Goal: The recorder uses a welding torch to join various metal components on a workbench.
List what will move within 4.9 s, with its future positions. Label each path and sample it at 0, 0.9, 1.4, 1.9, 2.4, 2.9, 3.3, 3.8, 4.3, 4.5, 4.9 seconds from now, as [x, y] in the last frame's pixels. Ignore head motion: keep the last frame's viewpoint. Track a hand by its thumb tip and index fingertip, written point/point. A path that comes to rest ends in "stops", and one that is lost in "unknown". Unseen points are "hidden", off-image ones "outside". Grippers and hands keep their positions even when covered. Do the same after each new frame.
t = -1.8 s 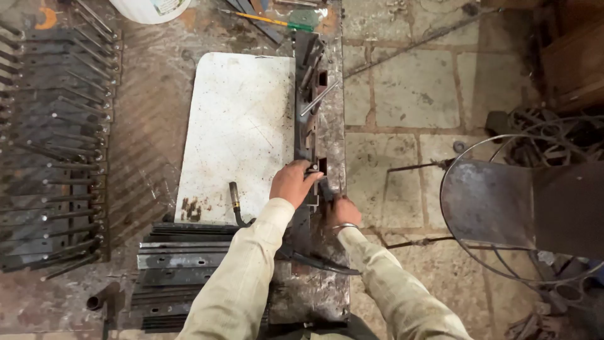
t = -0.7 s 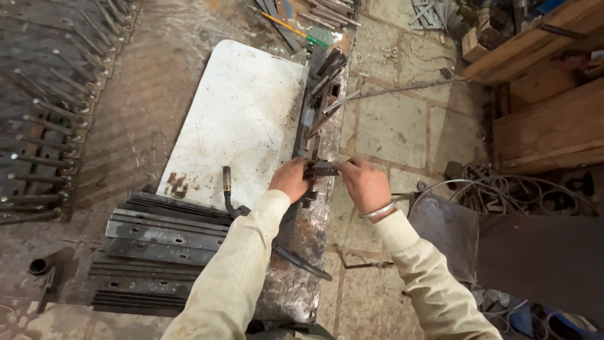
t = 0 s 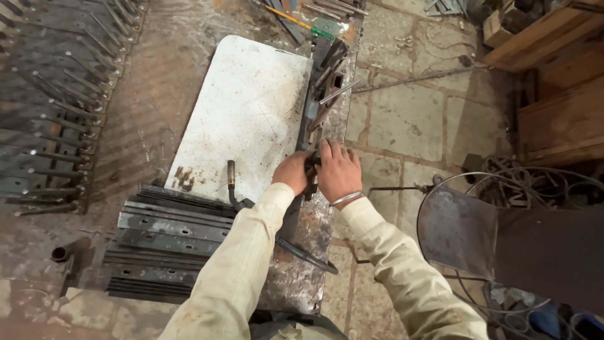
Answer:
black welding torch with cable: [242, 204] [249, 207] [255, 225] [253, 191] [253, 188] [253, 186] [252, 186] [254, 192] [256, 187] [256, 185] [260, 189]
short metal channel piece: [314, 161] [314, 148] stops
left hand: [314, 168]/[312, 154] [238, 211]/[234, 208] [263, 219]/[251, 245] [259, 181]/[251, 200] [261, 177]/[253, 196] [263, 176]/[254, 195] [261, 178]/[256, 194] [261, 181]/[251, 199] [265, 173]/[257, 191] [265, 176]/[261, 191] [268, 182]/[265, 193]
right hand: [317, 167]/[324, 140] [252, 224]/[264, 200] [256, 244]/[278, 236] [248, 209]/[265, 210] [247, 203]/[264, 206] [248, 200]/[260, 205] [247, 199]/[259, 203] [248, 209]/[263, 210] [252, 197]/[262, 203] [252, 198]/[264, 202] [256, 201]/[269, 204]

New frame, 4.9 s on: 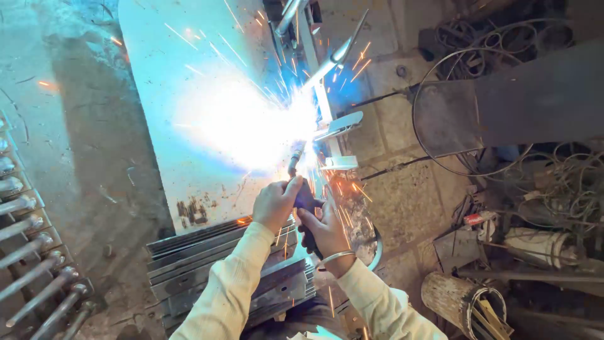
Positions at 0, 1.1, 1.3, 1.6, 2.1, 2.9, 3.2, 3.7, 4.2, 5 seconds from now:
black welding torch with cable: [305, 198] [326, 200] [328, 200] [330, 199] [336, 199] [340, 200] stops
left hand: [300, 181]/[295, 191] [320, 185]/[313, 194] [320, 185]/[313, 197] [323, 185]/[318, 197] [329, 185]/[321, 199] [335, 186]/[326, 199] [337, 186]/[328, 198] [336, 186]/[327, 202] [337, 186]/[324, 199] [337, 195]/[335, 187]
right hand: [302, 210]/[310, 201] [329, 214]/[329, 203] [331, 214]/[330, 203] [334, 214]/[334, 203] [343, 213]/[339, 201] [348, 213]/[342, 201] [350, 212]/[343, 200] stops

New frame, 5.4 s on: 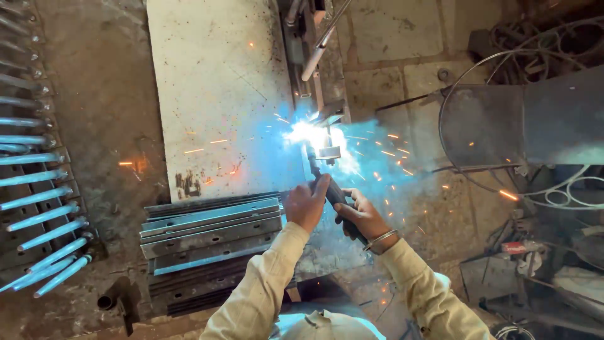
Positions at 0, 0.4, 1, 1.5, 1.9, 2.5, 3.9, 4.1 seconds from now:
black welding torch with cable: [334, 193] [336, 196] [388, 201] [365, 176] [358, 175] [358, 171] [359, 173] [383, 181]
left hand: [326, 187]/[329, 179] [327, 192]/[326, 188] [356, 212]/[339, 215] [373, 178]/[353, 190] [360, 174]/[357, 189] [361, 173]/[353, 185] [350, 199]/[345, 205] [345, 217]/[339, 222]
right hand: [337, 205]/[336, 194] [340, 212]/[340, 193] [394, 215]/[388, 207] [371, 180]/[367, 187] [364, 179]/[361, 186] [367, 179]/[364, 189] [364, 180]/[359, 175] [389, 189]/[379, 185]

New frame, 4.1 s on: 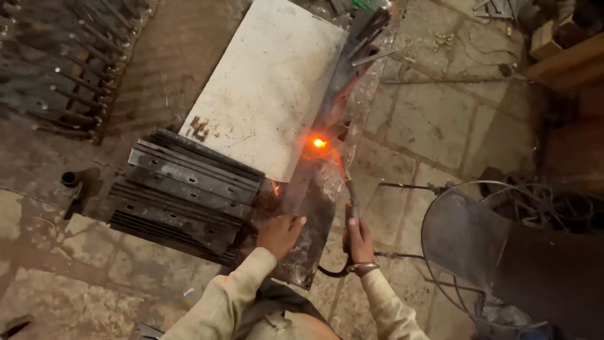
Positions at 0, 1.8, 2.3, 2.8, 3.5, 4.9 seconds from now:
black welding torch with cable: [351, 212] hidden hidden outside [304, 58] [302, 73]
left hand: [304, 219]/[297, 225] [393, 157]/[381, 175] [371, 99]/[370, 114] [400, 49]/[386, 66] [365, 37]/[365, 56] [365, 34]/[360, 46]

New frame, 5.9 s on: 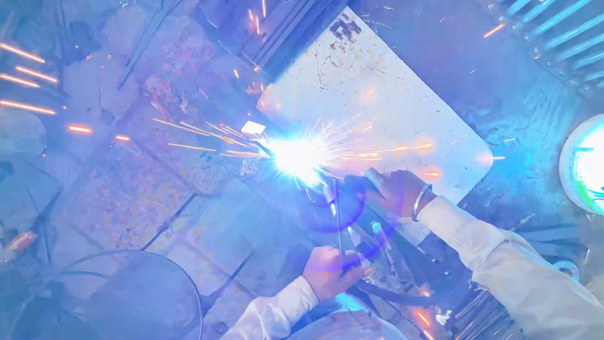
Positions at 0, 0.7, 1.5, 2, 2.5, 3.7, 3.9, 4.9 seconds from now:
black welding torch with cable: [359, 185] [359, 182] [360, 180] [361, 181] [359, 178] [507, 324] outside outside
left hand: [369, 273]/[354, 269] [369, 272]/[347, 270] [369, 271]/[355, 269] [367, 272]/[348, 271] [366, 271]/[353, 268] [336, 320]/[324, 305] [339, 319]/[328, 305] [317, 257]/[315, 243]
right hand: [363, 196]/[373, 178] [362, 194]/[374, 176] [365, 193]/[375, 173] [365, 193]/[376, 172] [364, 191]/[371, 172] [516, 317]/[492, 316] outside outside

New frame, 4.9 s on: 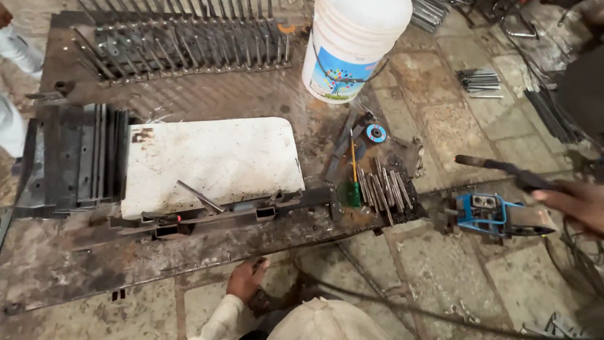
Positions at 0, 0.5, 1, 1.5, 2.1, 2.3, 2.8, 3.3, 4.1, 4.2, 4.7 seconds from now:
black welding torch with cable: [534, 182] [370, 172] [334, 171] [298, 161] stops
T-handle clamp screw: [201, 195] [201, 195] [201, 195] [190, 186] [203, 203] [221, 200] [213, 194] [222, 198] [240, 211] stops
left hand: [268, 262]/[262, 260] [276, 258]/[270, 259] [225, 273]/[220, 274] [169, 206]/[152, 201] [172, 220]/[164, 209] [174, 220]/[165, 207] [169, 219]/[164, 209] [171, 218]/[165, 208] [174, 219]/[167, 210] [172, 219]/[165, 208] [170, 216]/[155, 198]
right hand: [525, 199]/[544, 208] [363, 169]/[370, 169] [334, 170]/[341, 164] [191, 199]/[204, 181] [243, 177]/[230, 169] [285, 167]/[284, 153] [234, 179]/[229, 165] [260, 164]/[258, 163] [240, 232]/[239, 229] [240, 237]/[241, 227] [270, 236]/[276, 227]

